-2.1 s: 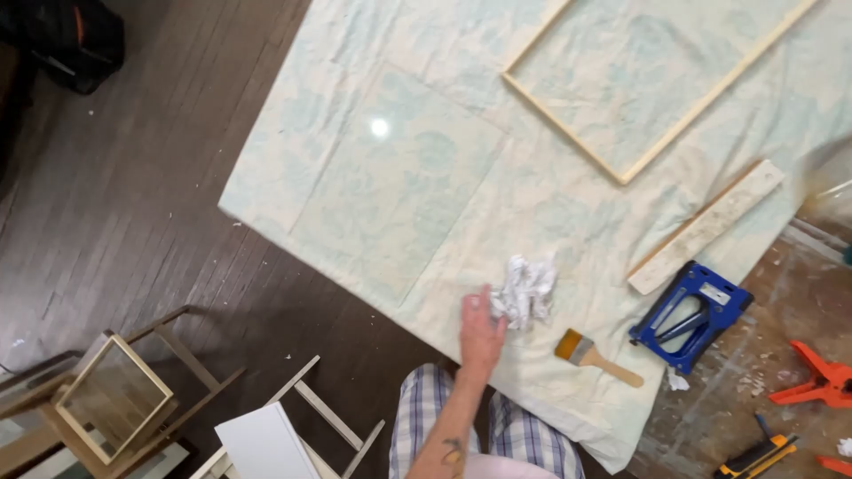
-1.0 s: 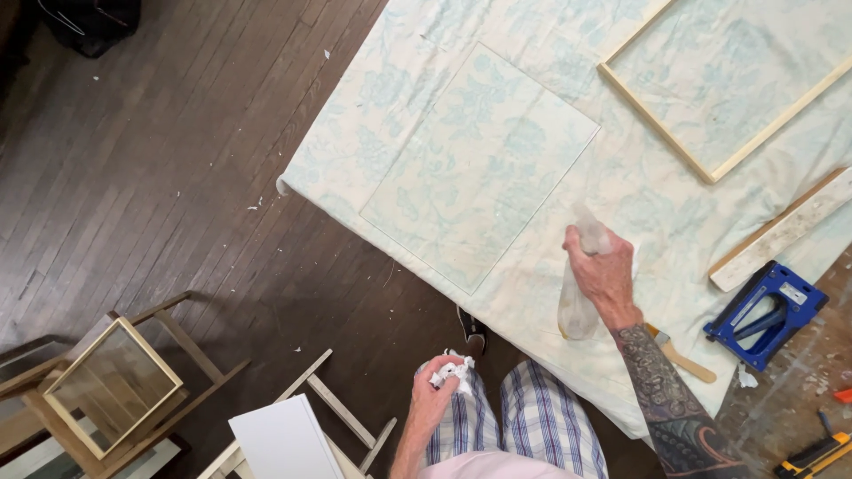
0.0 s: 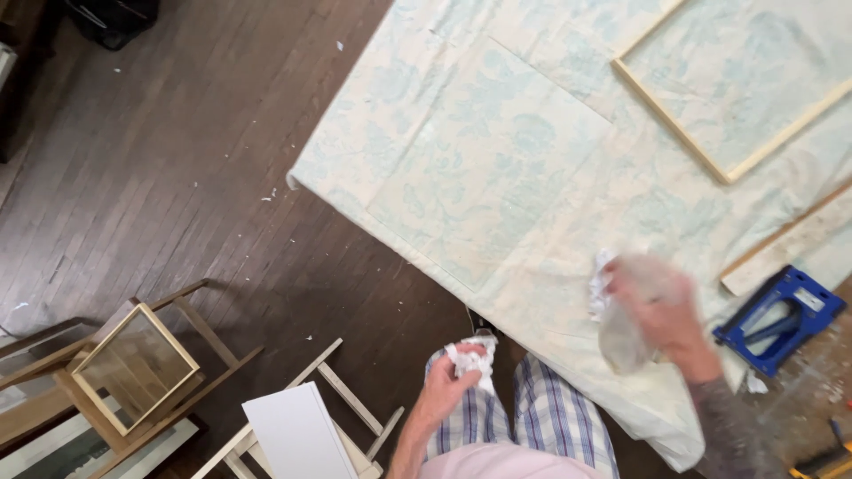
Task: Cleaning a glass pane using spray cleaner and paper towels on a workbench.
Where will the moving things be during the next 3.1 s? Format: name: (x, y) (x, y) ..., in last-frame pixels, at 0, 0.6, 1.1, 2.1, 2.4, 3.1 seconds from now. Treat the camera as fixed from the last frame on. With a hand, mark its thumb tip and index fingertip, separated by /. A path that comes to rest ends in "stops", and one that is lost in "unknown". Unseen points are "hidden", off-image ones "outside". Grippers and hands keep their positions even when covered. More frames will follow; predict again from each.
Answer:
clear spray bottle: (631, 319) (712, 226) (696, 227) stops
small crumpled paper towel: (473, 362) (582, 284) (580, 239) (568, 220) (549, 209) (558, 146)
left hand: (479, 372)/(487, 354) (589, 288)/(583, 267) (585, 248)/(585, 225) (570, 220)/(569, 208) (555, 214)/(541, 201) (439, 376)/(439, 369)
right hand: (617, 275)/(608, 268) (712, 216)/(759, 179) (645, 258)/(678, 253) (682, 274)/(691, 266) (563, 217)/(562, 193) (552, 163)/(549, 152)

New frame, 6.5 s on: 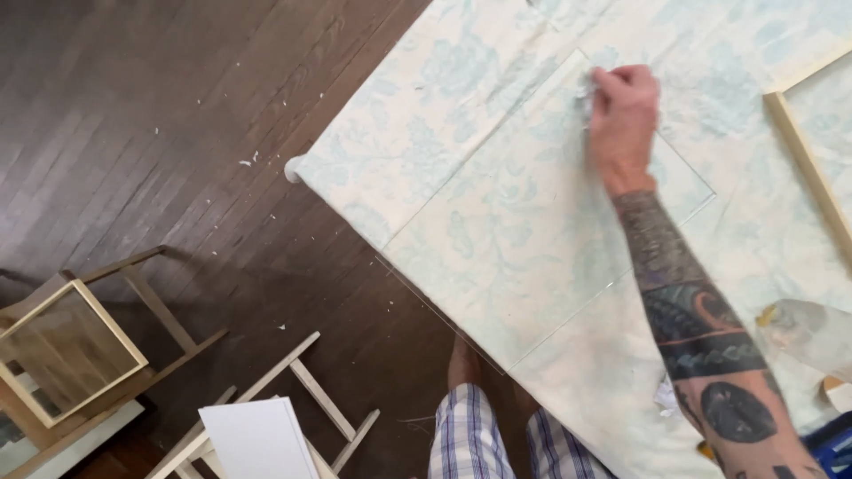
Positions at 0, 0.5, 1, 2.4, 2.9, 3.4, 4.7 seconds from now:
small crumpled paper towel: (587, 101) (560, 87) (385, 396) (647, 338) stops
large crumpled paper towel: (668, 397) (668, 397) (668, 397) (697, 405) (709, 402) stops
white paper towel wad: hidden hidden hidden outside outside outside (681, 191)
right hand: (598, 92)/(589, 82) (570, 84)/(562, 77) (414, 389)/(392, 379) (751, 436)/(748, 413) outside outside (668, 205)/(667, 191)

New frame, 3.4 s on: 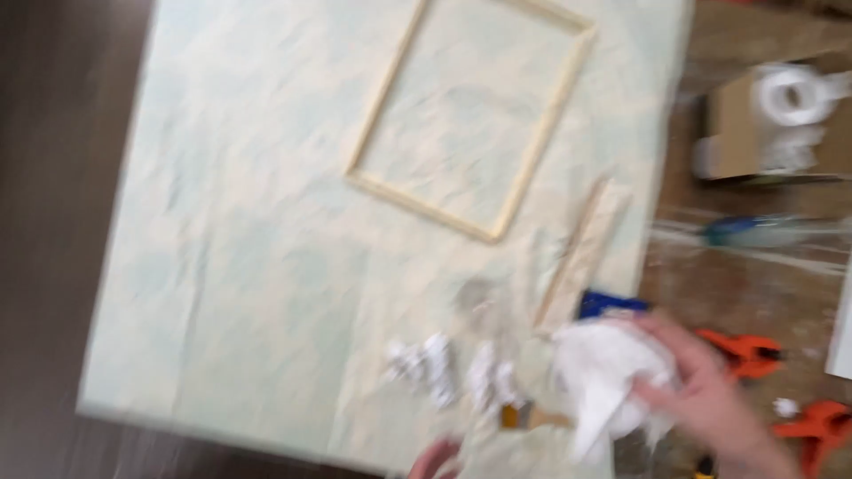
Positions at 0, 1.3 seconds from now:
white paper towel wad: (612, 373) (285, 282)
left hand: (447, 473)/(443, 443) outside
right hand: (630, 385)/(632, 324) (311, 284)/(304, 276)

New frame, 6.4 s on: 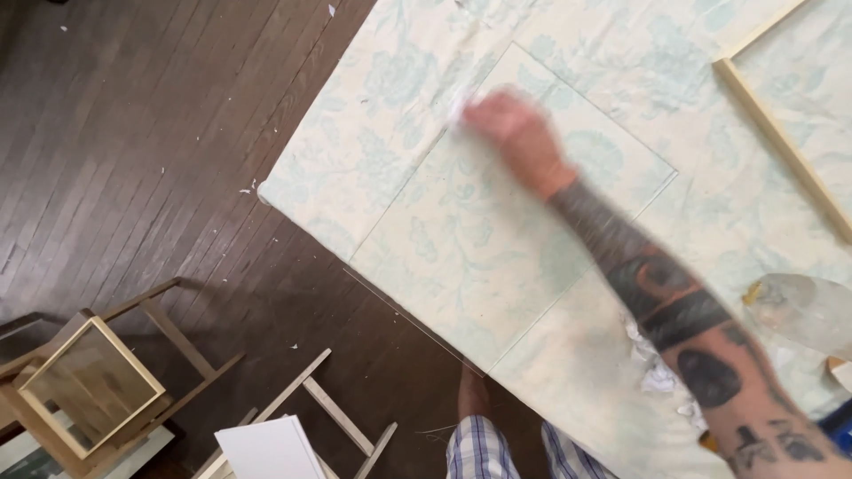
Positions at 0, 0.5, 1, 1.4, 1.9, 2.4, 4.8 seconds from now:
clear glass pane: (509, 213) (509, 213) (509, 213) (509, 213) (509, 213) (513, 235) (506, 252)
white paper towel wad: (465, 112) (645, 169) (589, 323) (723, 186) (608, 118) (608, 135) (531, 79)
folded white paper towel: hidden hidden (426, 468) (441, 377) (441, 360) (436, 374) (439, 391)
right hand: (471, 132)/(459, 122) (643, 194)/(631, 184) (639, 327)/(645, 305) (722, 185)/(727, 168) (630, 118)/(599, 106) (619, 124)/(600, 112) (553, 148)/(526, 117)

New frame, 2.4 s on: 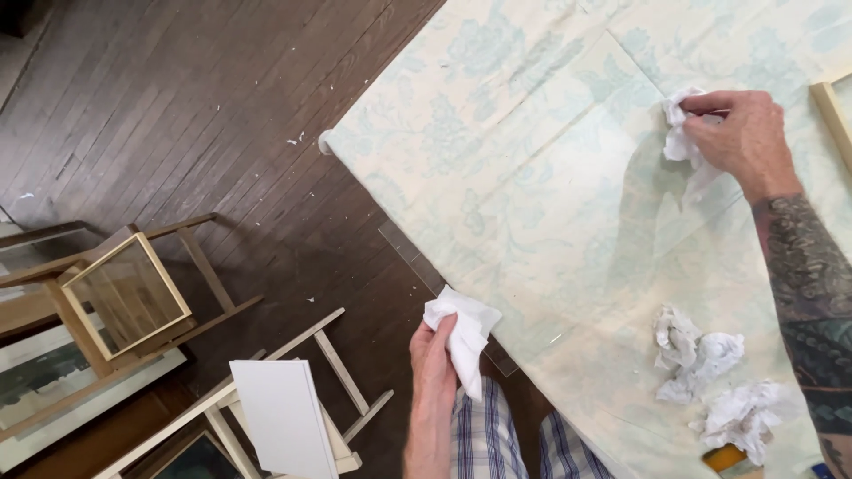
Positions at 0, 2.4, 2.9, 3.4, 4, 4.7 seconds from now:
clear glass pane: (566, 213) (559, 229) (544, 217) (548, 223) (556, 212) (576, 204)
white paper towel wad: (684, 130) (622, 57) (496, 242) (545, 303) (715, 133) (813, 21)
folded white paper towel: (462, 333) (462, 349) (449, 349) (458, 354) (452, 345) (400, 330)
left hand: (455, 314)/(452, 303) (451, 331)/(448, 322) (442, 334)/(435, 325) (451, 333)/(443, 326) (453, 332)/(443, 320) (406, 333)/(387, 331)
right hand: (699, 121)/(681, 106) (629, 131)/(610, 94) (581, 278)/(562, 247) (565, 313)/(557, 325) (721, 139)/(721, 93) (799, 64)/(795, 4)

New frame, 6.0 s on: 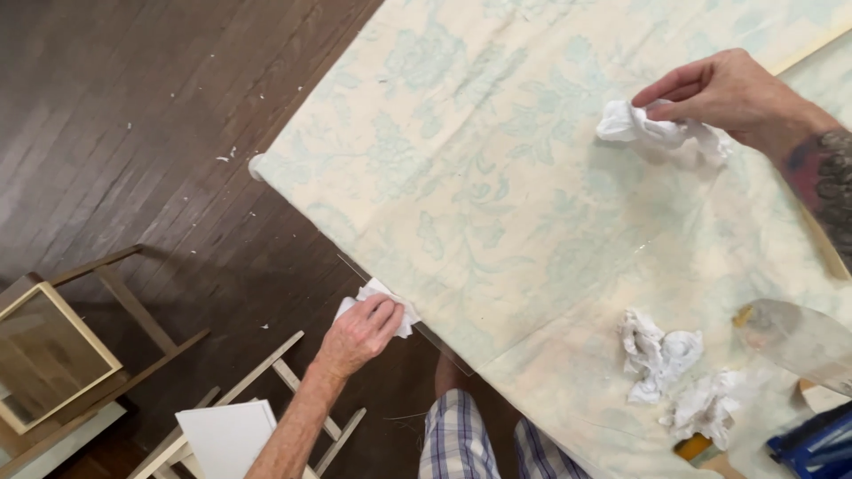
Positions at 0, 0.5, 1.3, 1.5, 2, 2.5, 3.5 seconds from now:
clear spray bottle: (796, 339) (796, 339) (796, 339) outside (623, 361) (599, 370) outside
white paper towel wad: (655, 130) (659, 105) (707, 306) stops
folded white paper towel: (379, 306) (392, 309) (469, 473) outside outside outside outside
left hand: (395, 305)/(398, 308) (391, 307)/(395, 311) outside/(445, 457) outside/(441, 467) outside outside outside
right hand: (651, 118)/(640, 104) (689, 82)/(668, 84) outside outside (629, 324)/(622, 348) (594, 334)/(580, 341) outside/(788, 478)

